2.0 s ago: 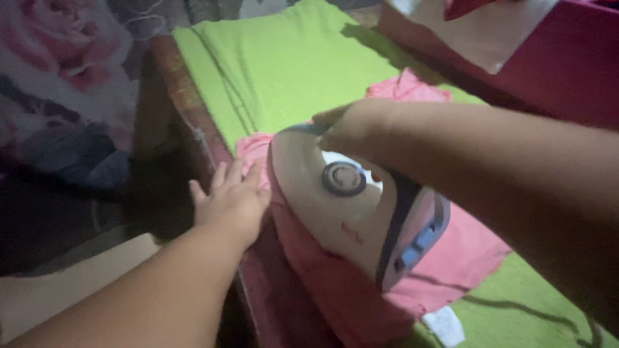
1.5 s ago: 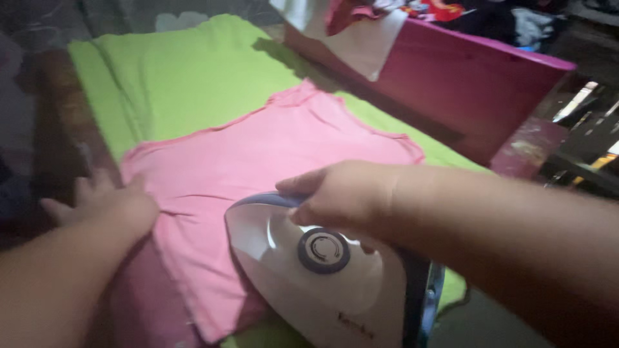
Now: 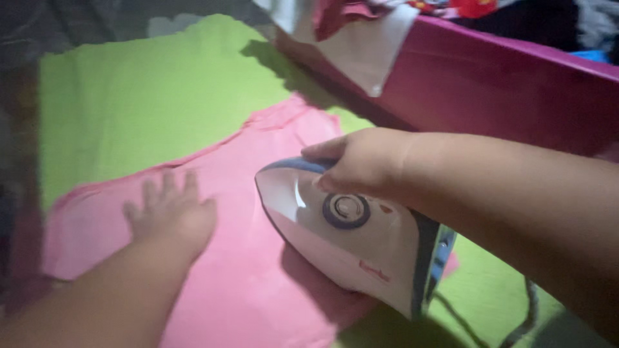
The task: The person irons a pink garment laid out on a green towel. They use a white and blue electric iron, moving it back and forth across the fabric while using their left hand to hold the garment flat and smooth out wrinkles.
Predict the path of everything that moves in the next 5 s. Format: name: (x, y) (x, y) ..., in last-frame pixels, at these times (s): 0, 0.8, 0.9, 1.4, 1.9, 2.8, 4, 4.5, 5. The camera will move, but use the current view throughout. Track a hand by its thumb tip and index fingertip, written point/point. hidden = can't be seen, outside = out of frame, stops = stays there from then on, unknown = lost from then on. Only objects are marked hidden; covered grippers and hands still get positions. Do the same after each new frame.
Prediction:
white and blue electric iron: (356, 232) (351, 184) (355, 182) (391, 216) (423, 222) (446, 222) (395, 191) (339, 177) (365, 199)
left hand: (211, 198)/(188, 165) (280, 212)/(262, 179) (281, 211)/(265, 176) (267, 188)/(251, 158) (255, 197)/(227, 168) (258, 210)/(233, 192) (232, 206)/(207, 181) (272, 229)/(241, 191) (257, 207)/(229, 174)
right hand: (324, 190)/(307, 155) (320, 133)/(317, 107) (323, 135)/(318, 109) (358, 166)/(342, 135) (391, 166)/(375, 137) (398, 163)/(376, 139) (356, 139)/(348, 117) (288, 138)/(284, 114) (313, 148)/(309, 121)

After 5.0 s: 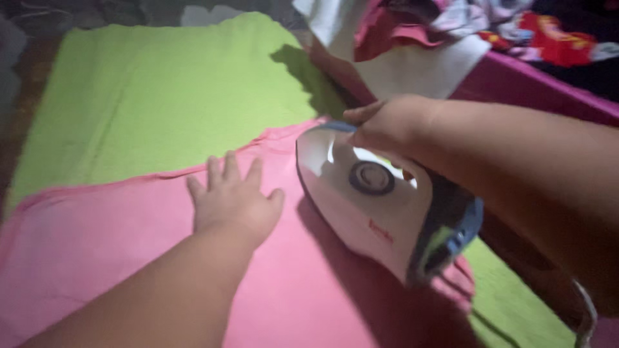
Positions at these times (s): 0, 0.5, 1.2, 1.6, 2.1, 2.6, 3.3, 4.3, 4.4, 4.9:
white and blue electric iron: (384, 200) (377, 181) (402, 183) (386, 193) (353, 166) (384, 204) (371, 188) (331, 198) (312, 198) (314, 203)
left hand: (278, 191)/(256, 156) (274, 191)/(249, 154) (196, 173)/(193, 160) (259, 206)/(229, 179) (279, 226)/(238, 185) (257, 193)/(224, 158) (261, 208)/(226, 170) (126, 223)/(115, 214) (132, 223)/(109, 197) (206, 228)/(195, 186)
right hand: (342, 142)/(340, 117) (356, 132)/(366, 128) (379, 130)/(380, 109) (375, 144)/(386, 135) (310, 123)/(308, 99) (339, 151)/(341, 122) (332, 135)/(334, 111) (291, 131)/(291, 107) (271, 134)/(270, 109) (281, 161)/(273, 124)

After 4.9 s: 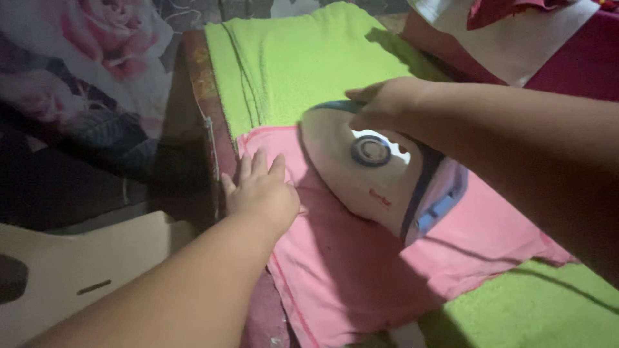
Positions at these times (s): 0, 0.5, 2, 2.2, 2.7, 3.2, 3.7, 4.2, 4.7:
white and blue electric iron: (382, 170) (420, 210) (413, 231) (408, 211) (357, 177) (409, 221) (446, 174) (470, 219) (488, 166)
left hand: (289, 183)/(281, 148) (283, 160)/(272, 135) (273, 163)/(261, 139) (269, 168)/(255, 142) (289, 189)/(281, 160) (254, 159)/(243, 135) (366, 169)/(357, 138) (357, 169)/(350, 137) (347, 180)/(335, 149)
right hand: (356, 129)/(349, 96) (396, 161)/(387, 128) (384, 173)/(372, 144) (375, 147)/(364, 119) (325, 132)/(316, 102) (386, 160)/(369, 135) (430, 124)/(425, 93) (448, 155)/(434, 125) (470, 106)/(466, 75)

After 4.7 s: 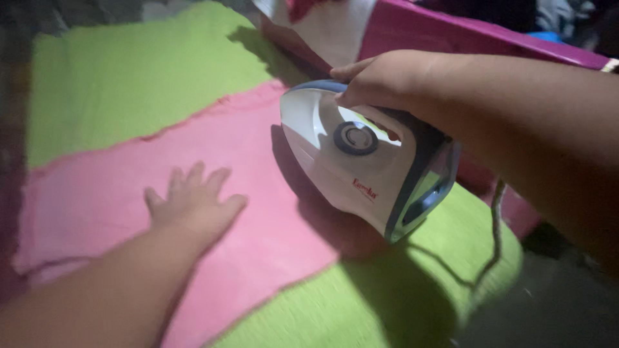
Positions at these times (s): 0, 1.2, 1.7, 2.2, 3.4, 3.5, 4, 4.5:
white and blue electric iron: (367, 159) (381, 190) (330, 157) (334, 166) (337, 151) (347, 160) (383, 175) (272, 189)
left hand: (241, 199)/(225, 167) (241, 144)/(232, 119) (254, 172)/(239, 142) (245, 163)/(229, 134) (246, 171)/(229, 141) (240, 165)/(225, 134) (194, 159)/(178, 138) (129, 208)/(102, 192)
right hand: (337, 106)/(332, 76) (340, 133)/(333, 109) (282, 113)/(281, 89) (293, 120)/(289, 95) (301, 103)/(301, 83) (308, 111)/(310, 91) (343, 117)/(336, 93) (222, 141)/(208, 104)

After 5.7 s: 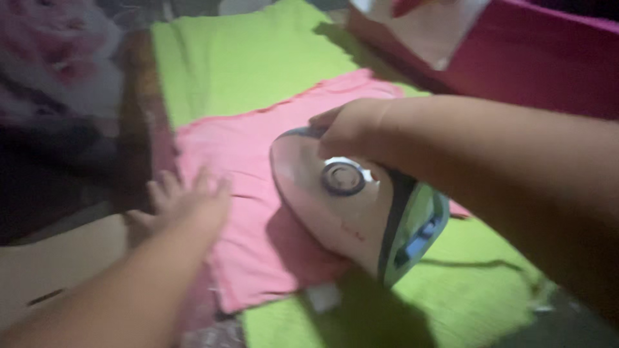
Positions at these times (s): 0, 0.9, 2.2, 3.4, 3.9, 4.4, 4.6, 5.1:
white and blue electric iron: (356, 202) (360, 197) (331, 206) (392, 160) (438, 194) (411, 169) (397, 150) (402, 161)
left hand: (227, 182)/(200, 164) (209, 202)/(193, 178) (224, 176)/(208, 148) (326, 176)/(317, 138) (311, 144)/(305, 116) (320, 158)/(309, 128) (324, 171)/(311, 139) (321, 162)/(308, 129)
right hand: (327, 155)/(312, 123) (330, 153)/(318, 124) (299, 158)/(289, 128) (366, 115)/(357, 84) (415, 142)/(402, 109) (378, 119)/(377, 94) (361, 101)/(361, 79) (371, 112)/(372, 87)

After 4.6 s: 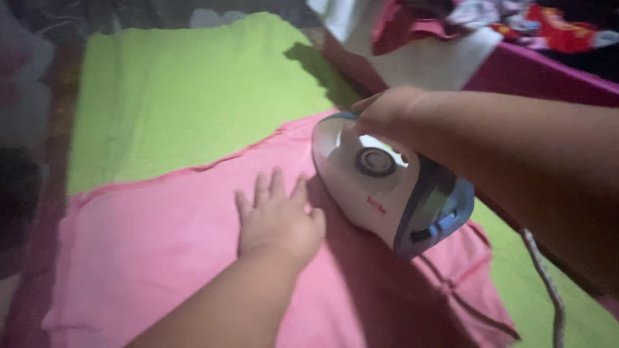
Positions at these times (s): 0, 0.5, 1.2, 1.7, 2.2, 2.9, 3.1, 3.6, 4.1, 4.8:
white and blue electric iron: (387, 184) (393, 196) (424, 188) (397, 168) (446, 216) (373, 183) (385, 198) (432, 232) (330, 211) (337, 220)
left hand: (315, 210)/(299, 174) (310, 199)/(294, 162) (296, 193)/(283, 158) (306, 211)/(290, 171) (294, 178)/(283, 144) (313, 209)/(297, 168) (315, 200)/(297, 162) (279, 161)/(253, 141) (242, 235)/(222, 210) (245, 222)/(220, 186)
right hand: (350, 135)/(348, 111) (361, 146)/(360, 120) (397, 131)/(398, 106) (364, 123)/(368, 98) (410, 160)/(409, 133) (342, 135)/(342, 110) (351, 149)/(345, 122) (388, 169)/(385, 141) (299, 154)/(282, 119) (307, 173)/(293, 140)

